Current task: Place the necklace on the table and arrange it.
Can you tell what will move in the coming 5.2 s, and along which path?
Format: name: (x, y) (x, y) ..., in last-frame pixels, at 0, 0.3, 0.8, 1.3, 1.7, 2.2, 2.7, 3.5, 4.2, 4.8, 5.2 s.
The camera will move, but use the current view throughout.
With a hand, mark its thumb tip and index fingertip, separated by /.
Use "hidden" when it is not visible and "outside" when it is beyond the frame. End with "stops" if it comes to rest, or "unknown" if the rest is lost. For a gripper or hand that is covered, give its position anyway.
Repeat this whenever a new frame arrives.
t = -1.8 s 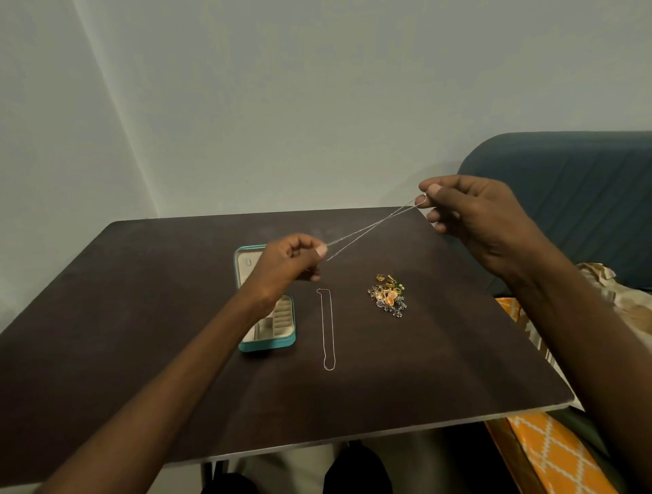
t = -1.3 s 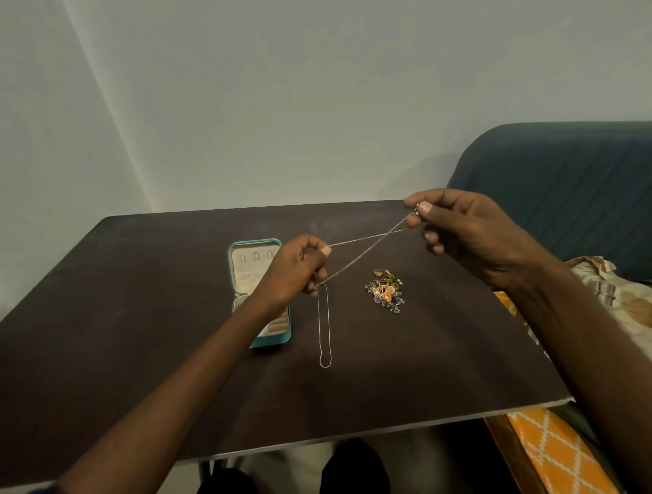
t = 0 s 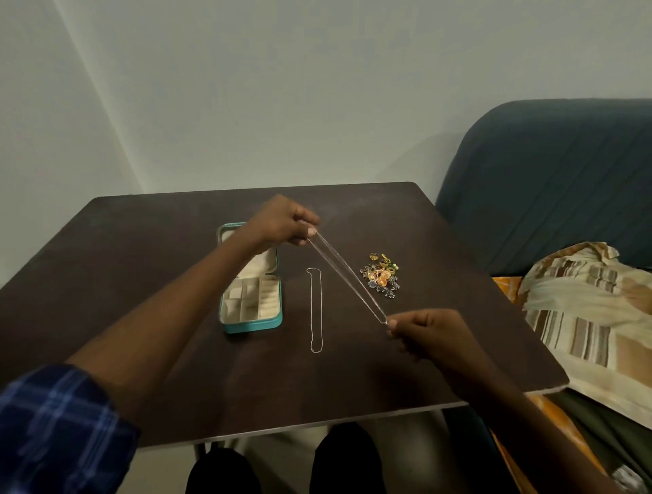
silver necklace with pendant: (348, 275) (347, 295) (347, 296) stops
plain silver chain necklace: (316, 310) (316, 310) (316, 310) (316, 310) (316, 310) (316, 310) (316, 310) (316, 310) (317, 304) (308, 295) (308, 295)
left hand: (310, 233)/(313, 221) (330, 246)/(331, 245) (340, 255)/(338, 254) (340, 256)/(340, 257) (340, 254)/(341, 255) (341, 255)/(341, 256) (343, 256)/(343, 256) (315, 260)/(316, 254) (318, 258)/(320, 256) (328, 253)/(327, 252) (365, 310)/(367, 298)
right hand: (392, 322)/(387, 328) (364, 341)/(359, 335) (351, 333)/(345, 333) (350, 334)/(347, 339) (361, 345)/(358, 342) (361, 361)/(358, 351) (361, 357)/(359, 353) (339, 353)/(337, 353) (318, 364)/(319, 356) (357, 354)/(353, 347) (386, 301)/(381, 298)

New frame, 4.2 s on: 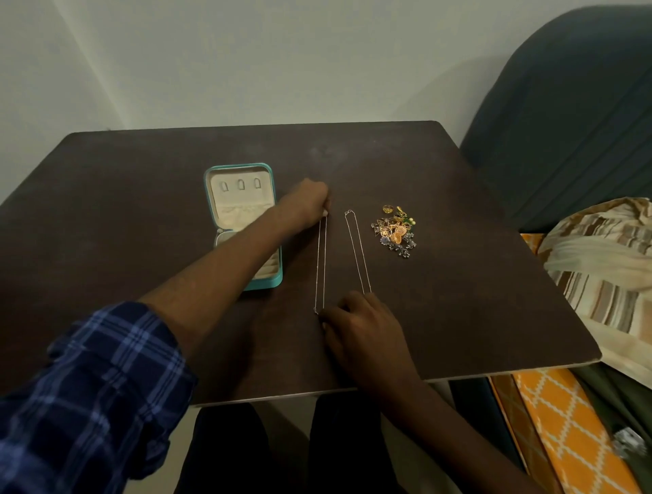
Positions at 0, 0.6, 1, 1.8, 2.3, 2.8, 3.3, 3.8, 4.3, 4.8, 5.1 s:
silver necklace with pendant: (360, 256) (360, 256) (360, 256) (361, 259) (362, 251) (358, 201) (369, 157) (348, 125) (314, 236) (307, 197) (315, 186)
plain silver chain necklace: (321, 265) (222, 401) stops
left hand: (324, 209)/(327, 207) (336, 204)/(335, 203) (377, 273)/(380, 257) (398, 367)/(388, 303) (396, 368)/(382, 312) (399, 380)/(373, 313) (322, 78)/(337, 29) outside (300, 57)/(287, 27) (316, 138)/(331, 139) (308, 205)/(346, 210)
right hand: (321, 328)/(323, 320) (365, 321)/(361, 312) (402, 263)/(396, 258) (350, 206)/(347, 205) (360, 183)/(371, 192) (373, 123)/(381, 132) outside outside/(372, 4) (325, 33)/(329, 70) (331, 10)/(321, 54) (329, 2)/(310, 34)

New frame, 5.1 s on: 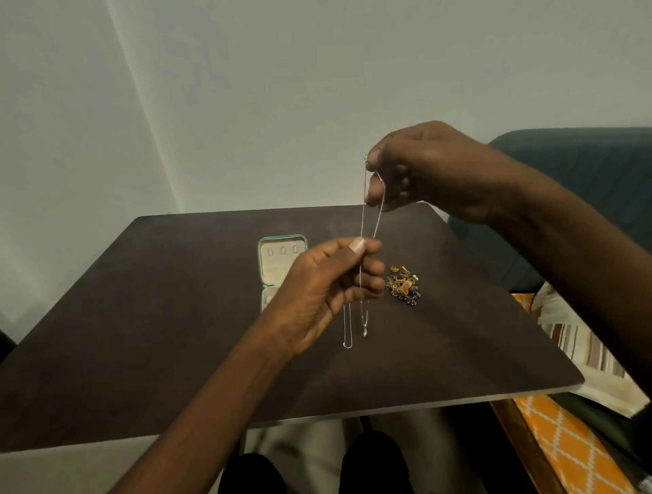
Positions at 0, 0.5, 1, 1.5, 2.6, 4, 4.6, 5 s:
silver necklace with pendant: (369, 236) (374, 241) (372, 276) (363, 290) (328, 250) (332, 258) (345, 247) (335, 257)
left hand: (362, 247)/(381, 251) (365, 259)/(383, 264) (345, 213)/(382, 237) (356, 205)/(372, 228) (336, 190)/(351, 206) (345, 200)/(358, 230) (344, 180)/(350, 220) (335, 194)/(339, 217)
right hand: (369, 160)/(362, 173) (362, 164)/(363, 174) (358, 201)/(360, 211) (360, 208)/(352, 214) (338, 282)/(327, 277) (357, 252)/(341, 256) (337, 266)/(331, 261) (331, 275)/(323, 271)

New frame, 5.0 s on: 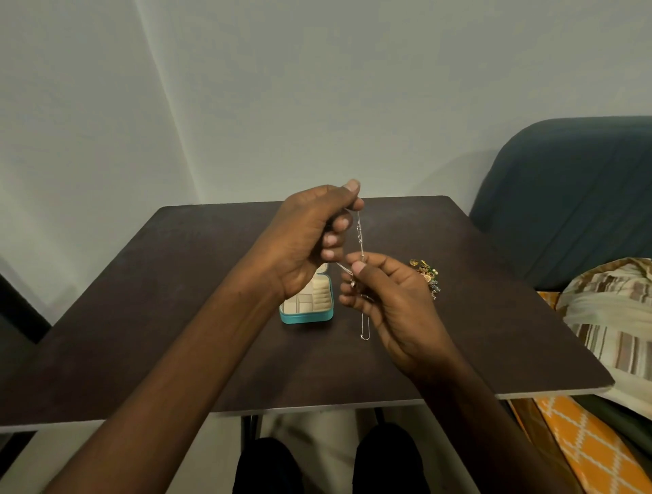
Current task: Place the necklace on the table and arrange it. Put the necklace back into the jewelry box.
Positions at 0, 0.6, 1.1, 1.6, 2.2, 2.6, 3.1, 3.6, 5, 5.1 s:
silver necklace with pendant: (358, 247) (352, 242) (381, 221) (367, 216) (364, 223) (360, 223) (303, 233) (287, 245) (290, 257) (291, 258)
left hand: (358, 183)/(362, 207) (354, 198)/(358, 224) (381, 244)/(379, 222) (363, 238)/(374, 229) (360, 252)/(364, 246) (358, 255)/(363, 250) (305, 255)/(304, 249) (287, 249)/(260, 230) (286, 240)/(282, 232) (286, 241)/(282, 232)
right hand: (352, 266)/(344, 262) (356, 225)/(346, 227) (372, 183)/(365, 190) (370, 171)/(364, 179) (363, 175)/(361, 179) (357, 172)/(352, 177) (299, 201)/(297, 205) (283, 222)/(284, 226) (296, 235)/(298, 236) (296, 236)/(299, 236)

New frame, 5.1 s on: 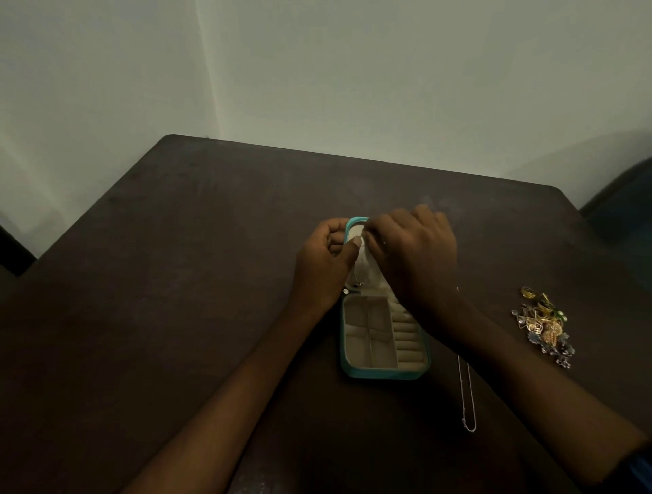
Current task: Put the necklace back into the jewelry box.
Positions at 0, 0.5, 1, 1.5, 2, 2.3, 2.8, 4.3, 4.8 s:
silver necklace with pendant: (361, 265) (362, 262) (358, 267) (359, 260) (358, 262) (361, 259) (364, 255) (377, 269) (377, 269)
left hand: (357, 236)/(355, 223) (353, 232)/(354, 220) (353, 246)/(350, 224) (361, 260)/(345, 224) (372, 269)/(351, 226) (362, 260)/(354, 228) (364, 265)/(359, 229) (357, 264)/(351, 216) (443, 318)/(445, 262)
right hand: (374, 231)/(378, 233) (375, 233)/(385, 241) (372, 249)/(380, 260) (371, 261)/(380, 253) (368, 257)/(371, 271) (365, 258)/(375, 269) (358, 255)/(375, 262) (465, 287)/(463, 291) (453, 288)/(463, 292)

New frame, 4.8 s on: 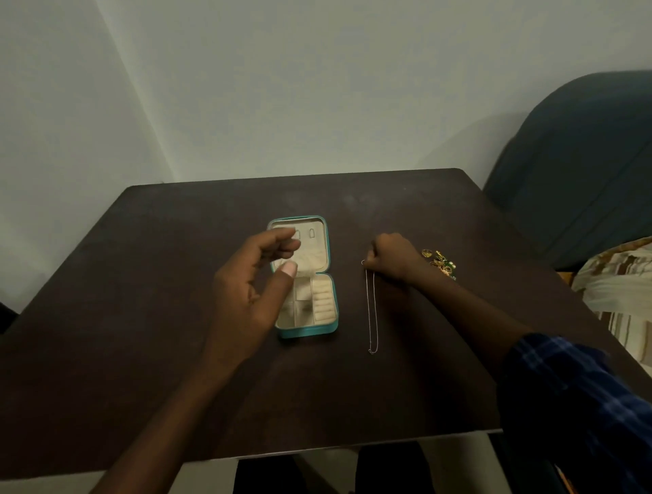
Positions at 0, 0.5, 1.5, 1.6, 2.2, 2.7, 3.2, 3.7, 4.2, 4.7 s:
plain silver chain necklace: (372, 307) (372, 307) (372, 307) (373, 308) (378, 277) (429, 288) (461, 281) (397, 232) (420, 327) (428, 317)
left hand: (288, 261)/(291, 229) (283, 277)/(289, 245) (285, 290)/(290, 259) (289, 292)/(293, 260) (336, 268)/(340, 246) (413, 214)/(433, 219) (432, 246)/(450, 285) (315, 104)/(375, 78) (409, 214)/(460, 227) (433, 218)/(446, 279)
right hand: (366, 260)/(375, 262) (367, 262)/(377, 259) (361, 268)/(371, 255) (361, 267)/(374, 259) (389, 223)/(385, 236) (420, 161)/(440, 170) (445, 178)/(459, 181) (429, 249)/(414, 271) (414, 277)/(384, 275) (421, 233)/(411, 271)

